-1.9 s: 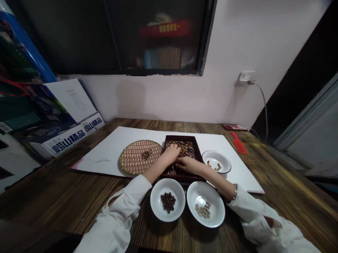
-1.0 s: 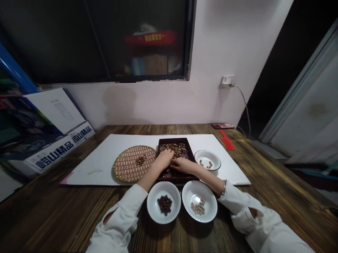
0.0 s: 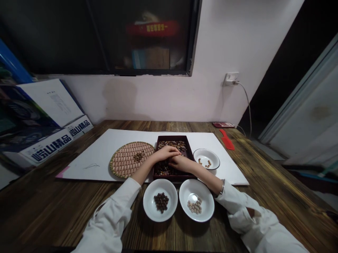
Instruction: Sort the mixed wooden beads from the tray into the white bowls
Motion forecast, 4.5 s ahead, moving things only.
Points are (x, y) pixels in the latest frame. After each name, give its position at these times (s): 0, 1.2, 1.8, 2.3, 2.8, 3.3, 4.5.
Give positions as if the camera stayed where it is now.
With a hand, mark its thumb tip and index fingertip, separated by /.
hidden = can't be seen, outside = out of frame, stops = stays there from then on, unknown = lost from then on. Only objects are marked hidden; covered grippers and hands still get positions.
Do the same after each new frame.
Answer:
left hand: (179, 154)/(181, 155) (180, 157)/(179, 156) (171, 174)/(172, 175) (172, 174)/(171, 174) (175, 177)/(174, 175) (177, 170)/(175, 172) unknown
right hand: (170, 164)/(169, 165) (170, 165)/(169, 166) (169, 166)/(164, 162) (170, 168)/(163, 162) (171, 168)/(166, 164) (171, 167)/(167, 163) (172, 151)/(171, 147)

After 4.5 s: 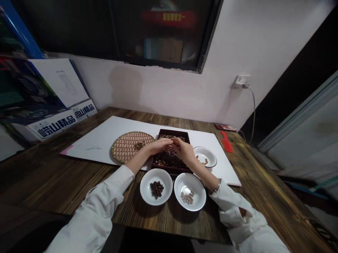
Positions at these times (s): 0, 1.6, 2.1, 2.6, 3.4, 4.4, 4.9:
right hand: (172, 144)/(171, 141) (166, 156)/(167, 159) (157, 175)/(158, 174) unknown

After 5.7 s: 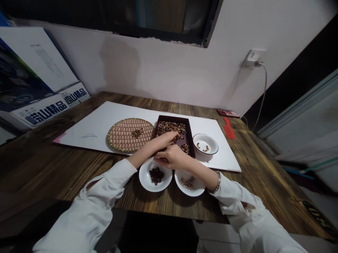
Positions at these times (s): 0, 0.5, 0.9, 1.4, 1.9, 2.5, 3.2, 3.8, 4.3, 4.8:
left hand: (173, 141)/(180, 138) (178, 141)/(180, 142) (181, 133)/(178, 138) (180, 137)/(182, 138) (180, 139)/(181, 138) (180, 132)/(179, 133) stops
right hand: (157, 160)/(156, 160) (157, 160)/(155, 160) (157, 160)/(155, 160) (157, 159)/(155, 160) (157, 160)/(155, 160) (162, 138)/(159, 147) (178, 124)/(173, 140) (175, 126)/(174, 139) (174, 130)/(172, 138) (181, 128)/(176, 130)

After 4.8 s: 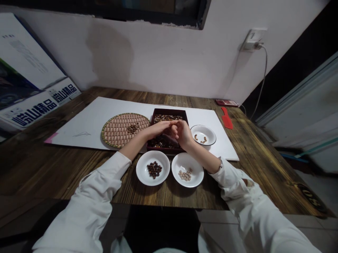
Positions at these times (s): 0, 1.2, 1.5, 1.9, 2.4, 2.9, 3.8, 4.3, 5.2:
left hand: (176, 124)/(177, 128) (176, 125)/(179, 125) (176, 125)/(178, 126) (176, 125)/(179, 127) (176, 126)/(179, 127) (176, 126)/(179, 128) (176, 126)/(179, 129) (174, 140)/(173, 143) (180, 145)/(172, 151)
right hand: (178, 121)/(172, 123) (194, 121)/(189, 120) (195, 120)/(189, 119) (197, 119)/(190, 119) (195, 118)/(189, 119) (190, 121)/(188, 120) (187, 123)/(185, 122) (184, 124)/(184, 124) (181, 125)/(182, 125)

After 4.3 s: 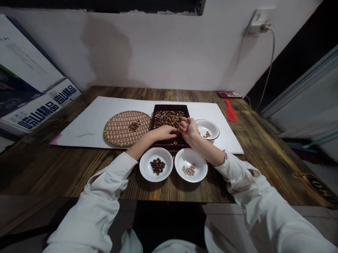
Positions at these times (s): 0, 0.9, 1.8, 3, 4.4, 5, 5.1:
left hand: (177, 136)/(176, 139) (183, 141)/(175, 147) (182, 137)/(177, 146) (178, 121)/(181, 125) (175, 118)/(179, 121) (169, 114)/(172, 113) (169, 114)/(171, 113)
right hand: (186, 119)/(185, 119) (183, 121)/(184, 120) (182, 120)/(184, 121) (179, 120)/(179, 120) (176, 122)/(178, 120) (177, 121)/(173, 119) (177, 122)/(173, 119)

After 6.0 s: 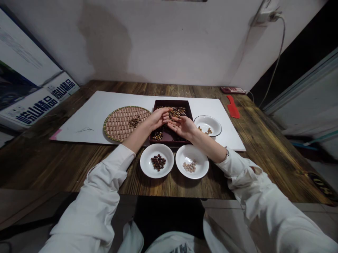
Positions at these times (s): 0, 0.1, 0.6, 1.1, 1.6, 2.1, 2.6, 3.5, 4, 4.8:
small bunch of brown wooden beads: (176, 124) (177, 124) (178, 123) (179, 123) (178, 123) (177, 125) (176, 123) (161, 114) (154, 112) (149, 110)
left hand: (171, 110)/(173, 110) (171, 110)/(173, 111) (173, 112)/(174, 112) (178, 122)/(178, 121) (178, 124)/(177, 125) (178, 128)/(177, 128) (179, 124)/(179, 126) (166, 102)/(165, 107) (152, 95)/(153, 103) (140, 103)/(145, 104)
right hand: (178, 117)/(173, 116) (178, 118)/(174, 116) (180, 117)/(177, 114) stops

